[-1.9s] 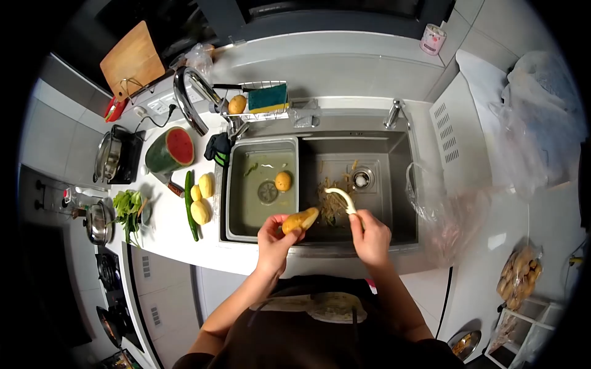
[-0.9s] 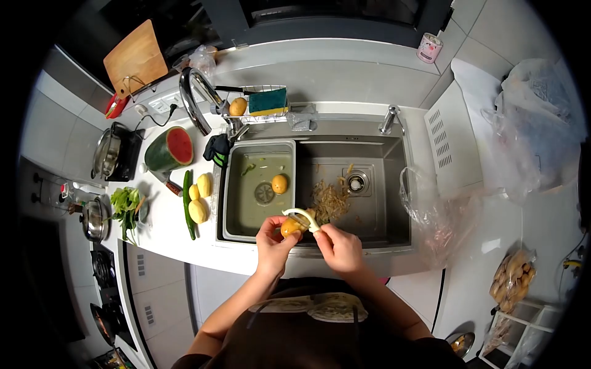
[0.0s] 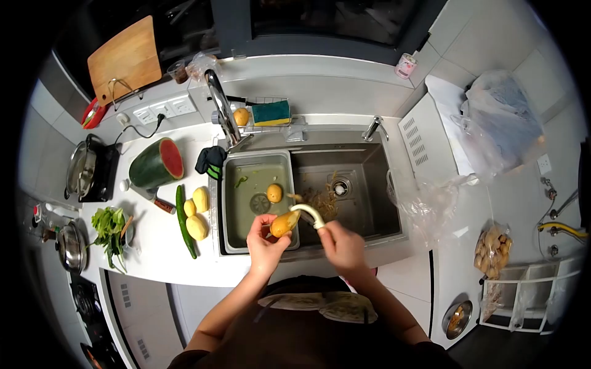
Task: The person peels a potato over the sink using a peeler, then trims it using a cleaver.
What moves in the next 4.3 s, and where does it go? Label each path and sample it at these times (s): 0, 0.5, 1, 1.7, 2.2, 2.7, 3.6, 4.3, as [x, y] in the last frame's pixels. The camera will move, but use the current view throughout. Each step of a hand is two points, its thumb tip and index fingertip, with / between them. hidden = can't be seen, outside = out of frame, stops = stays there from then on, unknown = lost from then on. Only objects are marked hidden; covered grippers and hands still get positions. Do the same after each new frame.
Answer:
cream vegetable peeler: [313, 214] [303, 215] [302, 212] [292, 230] [298, 225] [307, 216] [310, 218] [332, 209]
left hand: [287, 232]/[277, 219] [282, 227]/[276, 215] [271, 228]/[267, 215] [283, 237]/[276, 220] stops
right hand: [322, 230]/[326, 231] [310, 230]/[316, 231] [311, 228]/[315, 229] [304, 239]/[310, 239] [308, 238]/[314, 239] [315, 229]/[322, 231] [319, 233]/[323, 232] [338, 225]/[342, 229]

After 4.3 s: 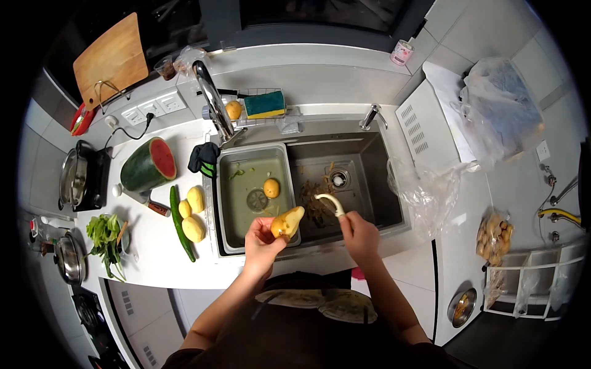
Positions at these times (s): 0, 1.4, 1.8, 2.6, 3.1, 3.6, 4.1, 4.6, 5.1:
elongated potato: [287, 222] [292, 221] [289, 224] [286, 222] [281, 222] [279, 223] [274, 230] [282, 233] [283, 237]
cream vegetable peeler: [334, 203] [295, 227] [307, 214] [324, 203] [327, 200] [340, 190] [297, 217] [298, 212] [295, 226]
left hand: [285, 237]/[277, 222] [284, 236]/[277, 223] [285, 236]/[280, 221] [282, 234]/[281, 223] [284, 238]/[277, 220] [273, 236]/[273, 213] [272, 232]/[272, 217] [270, 226]/[292, 232] [272, 220]/[296, 233]
right hand: [341, 219]/[345, 224] [307, 237]/[313, 237] [319, 229]/[324, 230] [332, 220]/[336, 223] [333, 216]/[337, 218] [345, 206]/[350, 210] [310, 229]/[320, 233] [308, 225]/[318, 232] [305, 236]/[315, 236]

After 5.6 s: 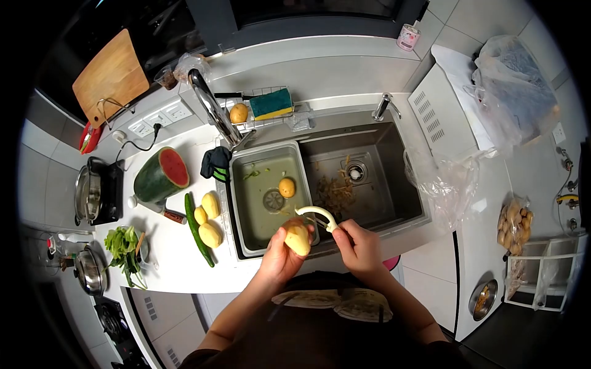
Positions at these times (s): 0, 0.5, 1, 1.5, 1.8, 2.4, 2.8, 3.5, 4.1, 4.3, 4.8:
elongated potato: [297, 239] [303, 236] [308, 238] [306, 236] [307, 240] [308, 227] [316, 193] [316, 212] [309, 212] [308, 216] [315, 217]
cream vegetable peeler: [325, 216] [316, 234] [352, 200] [313, 241] [345, 204] [325, 183] [350, 166] [329, 200] [342, 195] [324, 210] [339, 198]
left hand: [278, 226]/[299, 219] [310, 253]/[307, 228] [314, 260]/[316, 226] [313, 255]/[314, 231] [314, 258]/[316, 231] [316, 239]/[315, 216] [325, 205]/[319, 181] [322, 222]/[319, 207] [318, 225]/[309, 211] [319, 225]/[310, 212] [320, 230]/[318, 214]
right hand: [334, 231]/[338, 233] [330, 244]/[338, 243] [360, 213]/[367, 216] [326, 253]/[336, 251] [351, 220]/[360, 222] [314, 215]/[327, 209] [341, 190]/[348, 189] [340, 214]/[348, 216] [350, 212]/[359, 216] [333, 223]/[344, 224] [347, 211]/[356, 214]

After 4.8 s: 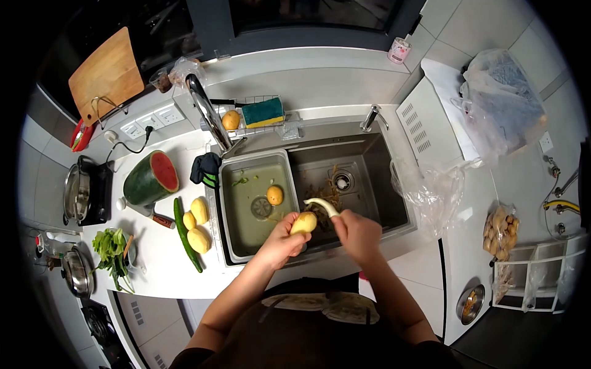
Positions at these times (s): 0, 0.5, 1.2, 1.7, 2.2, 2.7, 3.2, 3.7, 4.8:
cream vegetable peeler: [327, 206] [313, 217] [332, 204] [326, 212] [332, 205] [320, 213] [315, 220] [315, 216] [329, 210]
left hand: [309, 236]/[307, 221] [307, 232]/[306, 217] [308, 236]/[301, 221] [305, 233]/[300, 219] [305, 235]/[296, 220] [305, 240]/[295, 225] [304, 237]/[296, 226] [300, 228]/[299, 225] [288, 211]/[309, 219]
right hand: [335, 218]/[344, 222] [325, 228]/[338, 230] [342, 219]/[351, 226] [334, 223]/[345, 226] [344, 214]/[353, 220] [335, 219]/[346, 224] [325, 234]/[336, 239] [325, 231]/[333, 236] [335, 222]/[341, 226]

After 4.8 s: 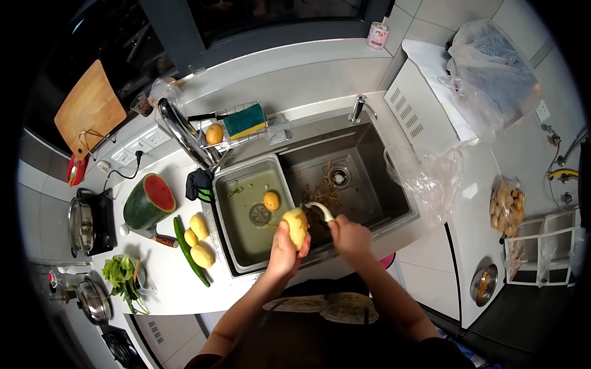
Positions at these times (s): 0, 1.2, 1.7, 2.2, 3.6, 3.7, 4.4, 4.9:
elongated potato: [295, 227] [344, 208] [304, 212] [298, 219] [299, 229] [304, 215] [311, 187] [319, 191]
cream vegetable peeler: [324, 211] [370, 180] [319, 189] [332, 194] [313, 220] [324, 208] [359, 197] [362, 206]
left hand: [280, 219]/[303, 224] [316, 218]/[334, 197] [309, 220]/[306, 201] [298, 225]/[302, 212] [295, 233]/[305, 221] [298, 236]/[304, 225] [322, 222]/[324, 186] [314, 198]/[322, 193]
right hand: [331, 222]/[339, 226] [340, 213]/[353, 196] [325, 209]/[332, 208] [340, 214]/[346, 219] [323, 233]/[332, 235] [331, 223]/[339, 226] [362, 210]/[366, 207] [367, 217]/[372, 210]

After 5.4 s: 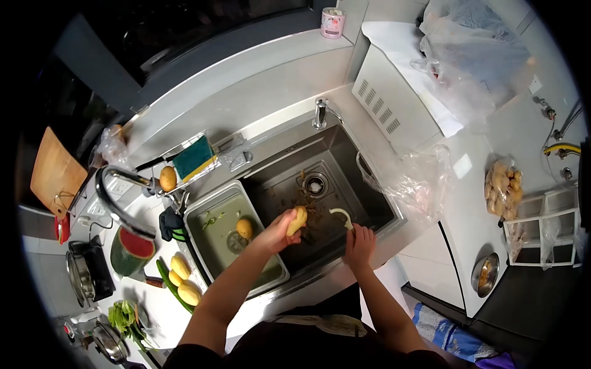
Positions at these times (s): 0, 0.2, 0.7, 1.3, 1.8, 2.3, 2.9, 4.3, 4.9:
elongated potato: [296, 220] [286, 232] [282, 257] [276, 261] [273, 259] [271, 263] [268, 260] [269, 274] [268, 270]
cream vegetable peeler: [345, 217] [315, 220] [303, 235] [292, 250] [279, 267] [283, 265] [292, 248] [310, 235] [309, 234]
left hand: [298, 220]/[304, 216] [298, 248]/[291, 220] [290, 268]/[284, 247] [287, 272]/[280, 254] [284, 271]/[277, 253] [281, 275]/[275, 257] [277, 273]/[272, 253] [275, 278]/[275, 263] [258, 268]/[275, 269]
right hand: [347, 233]/[352, 225] [320, 240]/[324, 230] [316, 247]/[319, 241] [307, 264]/[310, 261] [296, 279]/[300, 273] [298, 277]/[302, 271] [307, 265]/[311, 259] [318, 248]/[328, 250] [318, 246]/[324, 246]

